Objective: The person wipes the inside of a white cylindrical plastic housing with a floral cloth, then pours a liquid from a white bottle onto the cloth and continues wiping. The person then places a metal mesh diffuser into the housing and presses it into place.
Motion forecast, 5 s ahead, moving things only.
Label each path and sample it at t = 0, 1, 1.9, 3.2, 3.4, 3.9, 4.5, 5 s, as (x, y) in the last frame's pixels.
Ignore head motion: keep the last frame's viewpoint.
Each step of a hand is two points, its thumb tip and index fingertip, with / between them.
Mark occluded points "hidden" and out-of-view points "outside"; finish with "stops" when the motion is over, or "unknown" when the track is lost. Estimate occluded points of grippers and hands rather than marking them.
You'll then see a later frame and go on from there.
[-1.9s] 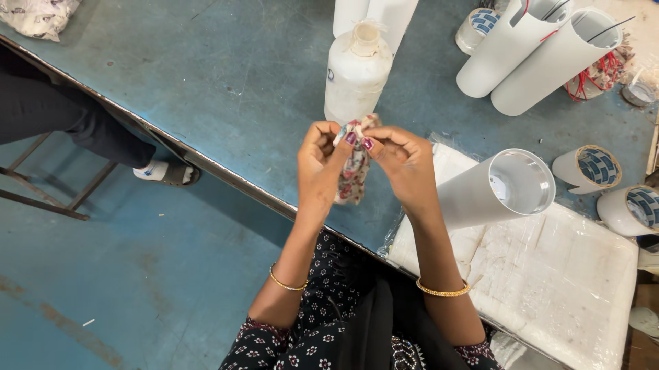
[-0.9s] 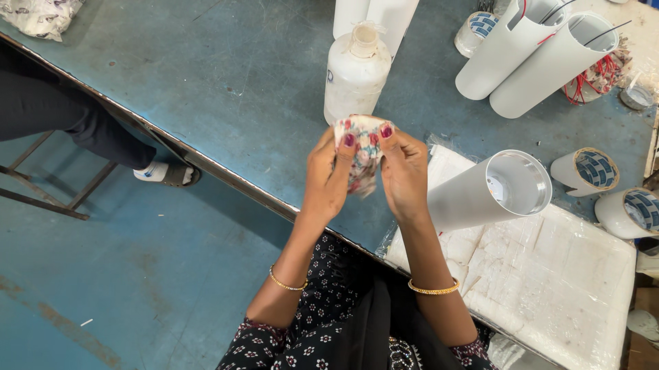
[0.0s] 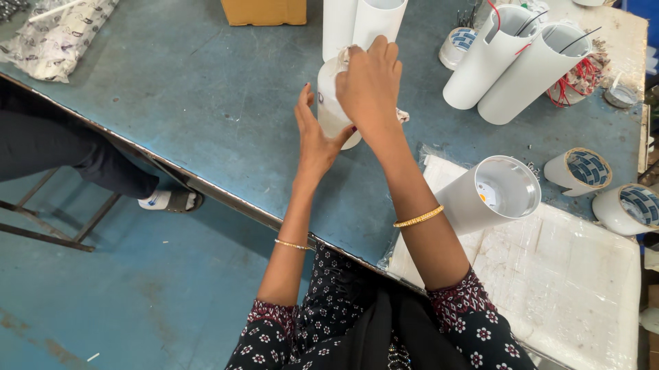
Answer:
floral cloth: (399, 115) (411, 205) outside (614, 255) (609, 256) (601, 257) (580, 268) (648, 299)
white plastic bottle: (336, 98) (371, 124) (405, 129) (398, 131) stops
white cylindrical housing: (489, 195) (489, 195) (489, 195) (527, 265) (526, 266) (519, 269) (514, 268) (522, 257)
left hand: (357, 126)/(306, 84) (386, 157)/(368, 116) (458, 165)/(416, 114) (576, 280)/(622, 215) (579, 280)/(624, 217) (567, 280)/(611, 224) (559, 286)/(606, 229) (556, 286)/(611, 233)
right hand: (350, 75)/(353, 55) (426, 151)/(425, 127) outside (601, 260)/(599, 247) (596, 264)/(595, 250) (591, 274)/(588, 260) (609, 289)/(595, 279) outside/(656, 262)

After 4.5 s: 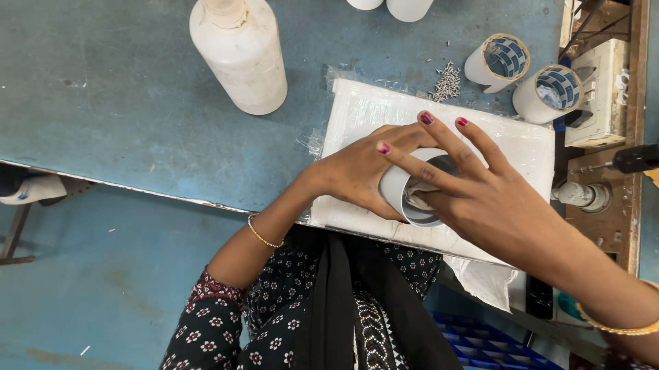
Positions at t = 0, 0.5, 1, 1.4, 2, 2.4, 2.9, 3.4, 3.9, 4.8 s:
floral cloth: (420, 195) (470, 223) (446, 186) (455, 213) (455, 213) (456, 213) (456, 210) (458, 209) (463, 230) (555, 212)
white cylindrical housing: (414, 187) (417, 177) (410, 143) (429, 196) (428, 212) (430, 214) (427, 201) (440, 209) (443, 218) (433, 155)
left hand: (402, 220)/(440, 144) (391, 225)/(435, 151) (418, 185)/(367, 140) (397, 238)/(433, 159) (394, 244)/(466, 176) (393, 236)/(474, 177) (395, 215)/(476, 194) (445, 249)/(467, 167) (434, 255)/(474, 181) (433, 211)/(438, 117)
right hand: (446, 215)/(436, 204) (489, 194)/(479, 177) (449, 170)/(447, 153) (455, 227)/(444, 210) (455, 234)/(442, 215) (457, 250)/(454, 226) (470, 237)/(465, 219) (475, 233)/(463, 219) (512, 237)/(460, 234) (549, 196)/(564, 192)

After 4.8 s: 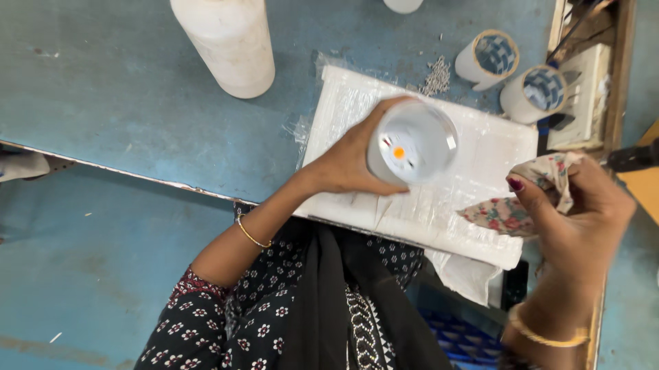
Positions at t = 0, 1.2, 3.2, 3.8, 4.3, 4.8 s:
floral cloth: (520, 200) (385, 140) hidden outside (459, 179) (442, 154)
white cylindrical housing: (412, 144) (333, 45) stops
white cylindrical housing: outside outside hidden outside (423, 224) (424, 205)
left hand: (403, 196)/(412, 100) (316, 92)/(267, 30) unknown
right hand: (515, 184)/(529, 180) (389, 103)/(385, 90) unknown

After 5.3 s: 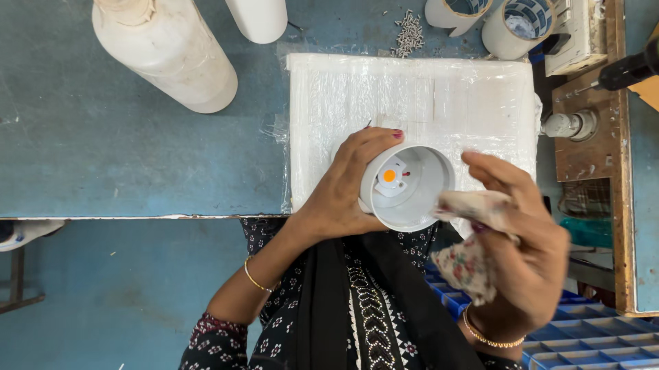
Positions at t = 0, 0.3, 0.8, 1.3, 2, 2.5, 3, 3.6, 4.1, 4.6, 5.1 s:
floral cloth: (468, 242) (438, 202) (434, 191) (434, 195) (433, 194) (452, 203) (513, 187) (446, 175) (444, 169) (462, 195) (439, 224)
white cylindrical housing: (406, 186) (424, 202) (424, 192) (430, 195) (429, 195) (430, 199) (428, 194) (421, 178) (423, 171) (393, 129) (393, 129)
left hand: (404, 226)/(397, 141) (401, 240)/(429, 154) (404, 226)/(438, 139) (400, 219)/(439, 134) (389, 222)/(442, 139) (386, 234)/(444, 153) (397, 233)/(434, 147) (444, 208)/(414, 150) (430, 204)/(390, 133) (403, 184)/(403, 122) (431, 229)/(406, 202)
right hand: (486, 228)/(463, 205) (448, 222)/(424, 198) (419, 234)/(421, 193) (448, 235)/(438, 203) (480, 228)/(443, 202) (493, 231)/(456, 208) (489, 200)/(501, 177) (456, 201)/(433, 173) (451, 187)/(438, 161) (464, 168)/(441, 173) (477, 227)/(468, 222)

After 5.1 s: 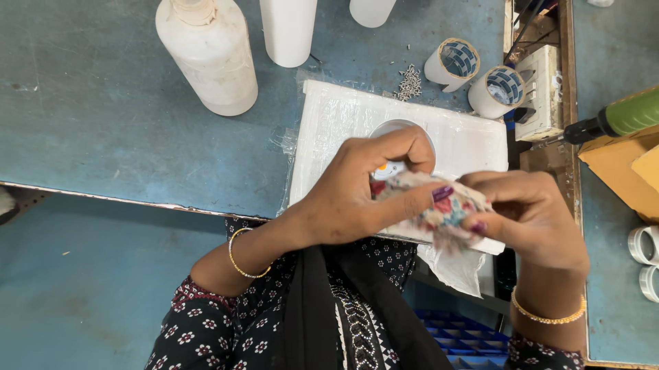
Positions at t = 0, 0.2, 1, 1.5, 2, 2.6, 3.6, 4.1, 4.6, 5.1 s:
floral cloth: (438, 209) (452, 220) (198, 66) (239, 74) (252, 78) (302, 93) (464, 180) (465, 189) (427, 189) (414, 186)
white plastic bottle: (209, 53) (209, 53) (209, 53) (204, 43) (219, 40) (182, 3) (212, 59) stops
white cylindrical housing: (399, 144) (399, 144) (399, 144) (399, 144) (399, 144) (399, 144) (399, 144) (401, 180) (397, 211) (400, 204)
left hand: (437, 199)/(416, 181) (425, 192)/(426, 166) (207, 76)/(162, 37) (147, 82)/(66, 40) (227, 83)/(135, 15) (183, 35)/outside (290, 110)/(207, 57) (395, 211)/(389, 126) (374, 233)/(410, 149) (408, 219)/(392, 141)
right hand: (466, 219)/(458, 218) (474, 191)/(448, 184) outside (180, 6)/(191, 7) (220, 25)/(228, 34) (294, 49)/(283, 56) (462, 199)/(454, 182) (450, 194)/(448, 178) (423, 201)/(418, 181) (413, 201)/(404, 179)

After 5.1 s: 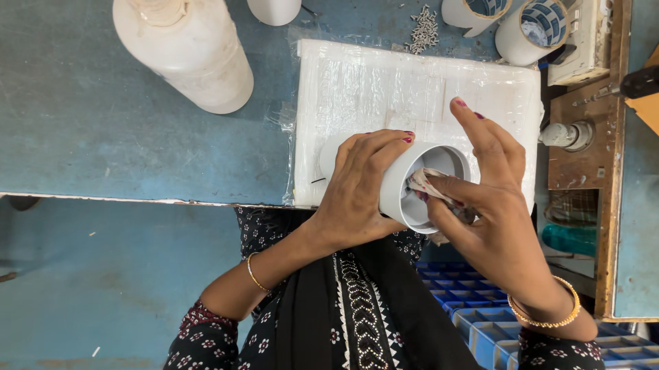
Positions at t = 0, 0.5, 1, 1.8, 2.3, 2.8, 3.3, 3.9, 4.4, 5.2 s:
floral cloth: (432, 189) (430, 175) (430, 182) (425, 203) (457, 201) (492, 176) (450, 183) (456, 185) (445, 179) (446, 185)
white cylindrical housing: (414, 185) (408, 181) (411, 180) (411, 195) (417, 193) (409, 184) (390, 171) (416, 187) stops
left hand: (426, 221)/(406, 143) (423, 211)/(410, 134) (426, 213)/(417, 133) (412, 228)/(425, 147) (417, 227)/(427, 139) (410, 221)/(408, 132) (394, 216)/(369, 113) (424, 221)/(413, 140) (436, 221)/(425, 155) (437, 221)/(430, 168)
right hand: (431, 205)/(421, 183) (424, 203)/(414, 180) (407, 242)/(414, 189) (456, 224)/(419, 205) (476, 205)/(439, 189) (496, 176)/(498, 164) (431, 187)/(439, 172) (441, 199)/(445, 184) (429, 201)/(419, 181) (432, 218)/(424, 199)

